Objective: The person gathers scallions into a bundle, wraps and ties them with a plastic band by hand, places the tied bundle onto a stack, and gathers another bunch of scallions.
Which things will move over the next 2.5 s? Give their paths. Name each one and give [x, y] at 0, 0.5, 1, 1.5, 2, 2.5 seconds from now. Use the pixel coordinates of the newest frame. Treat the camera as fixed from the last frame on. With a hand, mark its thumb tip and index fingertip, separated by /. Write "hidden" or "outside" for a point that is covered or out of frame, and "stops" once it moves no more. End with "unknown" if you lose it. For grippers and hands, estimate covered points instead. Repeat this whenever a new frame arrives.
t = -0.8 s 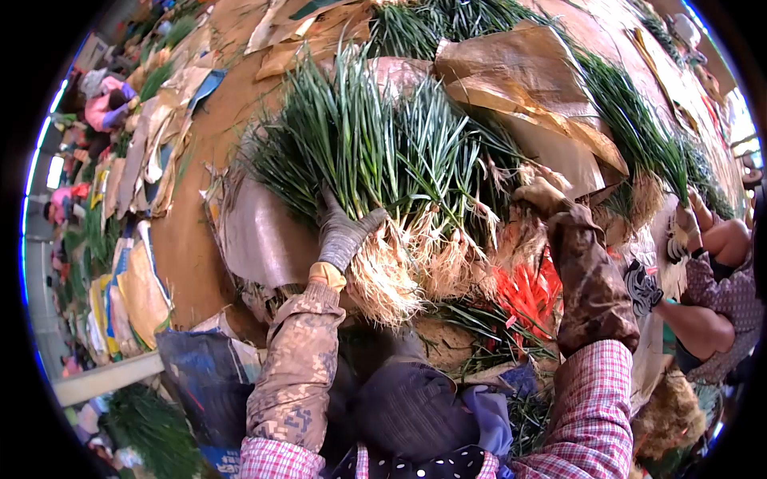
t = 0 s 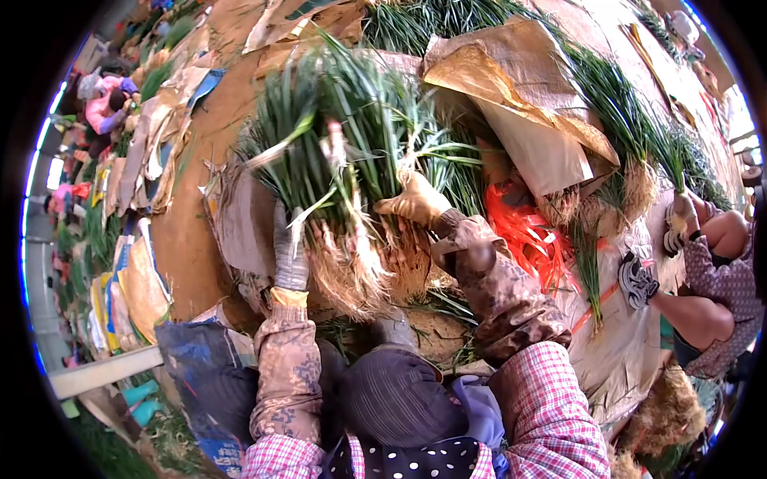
large bunch of scallions: [354, 174] [372, 178] [348, 186] [342, 190] stops
left hand: [300, 215]/[289, 197] [352, 206]/[298, 188] [300, 225]/[276, 199] [286, 239]/[275, 227] [273, 344]/[262, 322] [331, 372]/[336, 371]
right hand: [378, 208]/[388, 184] [462, 192]/[463, 185] [415, 192]/[419, 195] [429, 199]/[446, 190] [348, 216]/[370, 203] [332, 399]/[359, 386]

